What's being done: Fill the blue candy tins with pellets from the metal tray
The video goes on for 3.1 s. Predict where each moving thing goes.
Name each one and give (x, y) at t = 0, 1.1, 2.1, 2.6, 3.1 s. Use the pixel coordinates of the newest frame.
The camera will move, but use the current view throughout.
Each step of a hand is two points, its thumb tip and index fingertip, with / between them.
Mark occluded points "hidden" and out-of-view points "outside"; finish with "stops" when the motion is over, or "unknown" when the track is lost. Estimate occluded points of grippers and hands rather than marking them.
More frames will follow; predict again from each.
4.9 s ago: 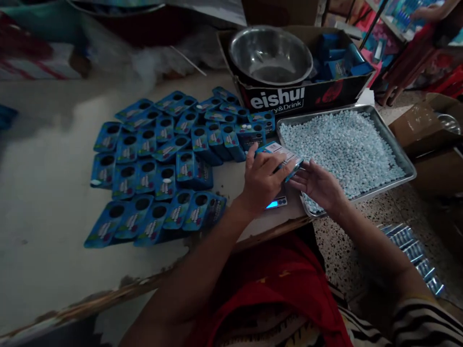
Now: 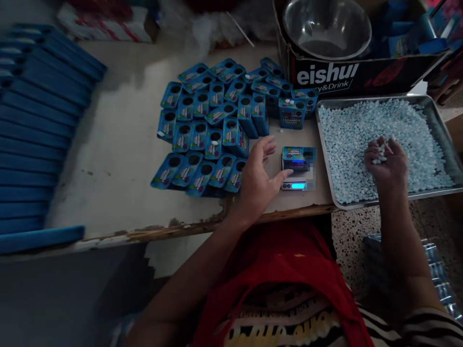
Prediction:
blue candy tin: (299, 157) (334, 145) (298, 155) stops
left hand: (287, 170)/(274, 136) (339, 152)/(335, 135) (275, 152)/(268, 135) (277, 154)/(272, 138) (281, 157)/(278, 143)
right hand: (389, 134)/(373, 144) (395, 90)/(373, 109) (330, 140)/(334, 132) (316, 137)/(326, 140) (313, 148)/(312, 150)

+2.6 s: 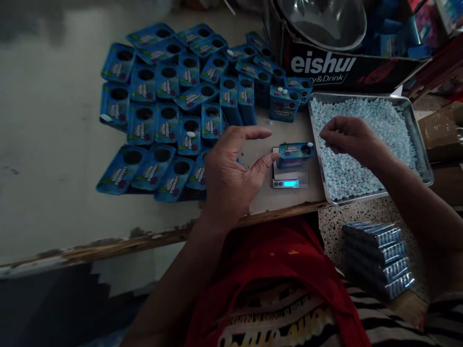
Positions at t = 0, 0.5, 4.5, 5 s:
right hand: (314, 135)/(323, 139) (309, 146)/(307, 147) (336, 148)/(337, 146) (311, 150)/(312, 143)

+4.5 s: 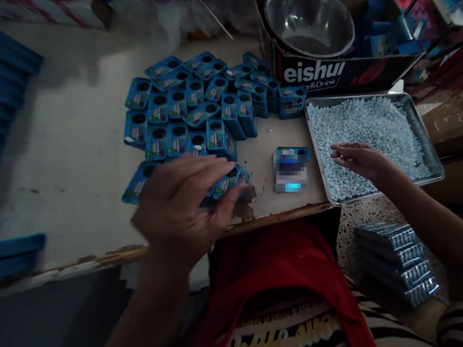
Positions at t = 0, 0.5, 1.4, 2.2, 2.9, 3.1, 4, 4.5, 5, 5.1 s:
blue candy tin: (292, 157) (292, 157) (292, 157) (346, 125) (310, 129) (292, 157) stops
right hand: (334, 148)/(335, 146) (307, 152)/(307, 145) (325, 132)/(331, 132) (353, 138)/(350, 136) (341, 132)/(343, 135) (346, 134)/(347, 136) (339, 145)/(341, 144) (311, 136)/(318, 140) (298, 155)/(301, 150) (298, 160)/(300, 153)

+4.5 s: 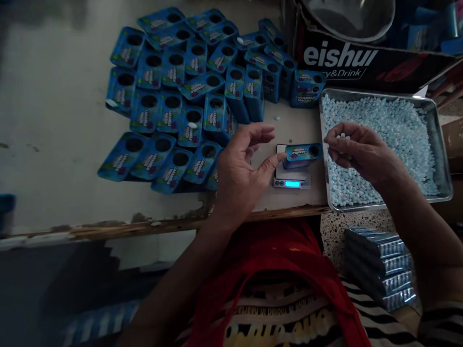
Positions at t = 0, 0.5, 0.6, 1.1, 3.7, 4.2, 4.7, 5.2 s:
blue candy tin: hidden (218, 169) (218, 169) (218, 169) (218, 169) (218, 169) (294, 159) (317, 143)
left hand: (284, 154)/(275, 130) (287, 157)/(278, 137) (285, 158)/(276, 136) (286, 159)/(282, 135) (211, 186)/(190, 171) (287, 170)/(270, 137) (290, 171)/(278, 142) (314, 158)/(313, 138)
right hand: (327, 136)/(332, 141) (306, 154)/(311, 149) (305, 159)/(308, 151) (373, 141)/(379, 142) (341, 150)/(343, 152) (314, 145)/(324, 146) (311, 150)/(322, 149) (368, 91)/(366, 117)

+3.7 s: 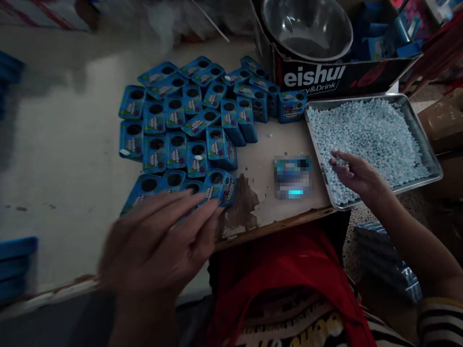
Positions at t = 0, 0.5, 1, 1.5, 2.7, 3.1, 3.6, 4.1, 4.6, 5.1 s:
blue candy tin: (293, 167) (293, 167) (291, 169) (307, 152) (330, 149) (297, 169) stops
left hand: (225, 207)/(207, 197) (288, 179)/(267, 153) (291, 180)/(275, 156) (310, 164)/(305, 147) (330, 159)/(327, 140) (299, 178)/(288, 163) (277, 177)/(265, 161) (284, 172)/(277, 161) (287, 181)/(279, 156) (285, 180)/(271, 156)
right hand: (333, 152)/(334, 153) (308, 154)/(316, 153) (306, 158)/(315, 155) (343, 101)/(347, 121) (372, 106)/(364, 107) (339, 175)/(337, 163) unknown

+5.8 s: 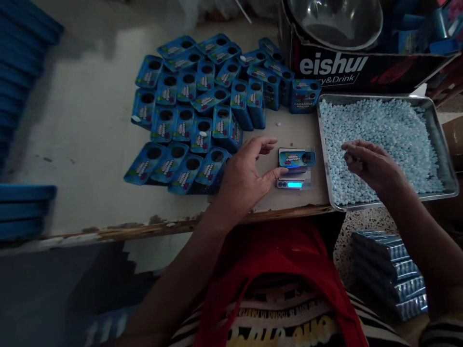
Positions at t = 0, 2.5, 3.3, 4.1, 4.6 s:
blue candy tin: (211, 168) (211, 168) (211, 168) (355, 119) (301, 142)
right hand: (343, 146)/(343, 149) (345, 150)/(349, 152) (316, 155)/(316, 147) (356, 139)/(348, 145) (345, 149)/(344, 147)

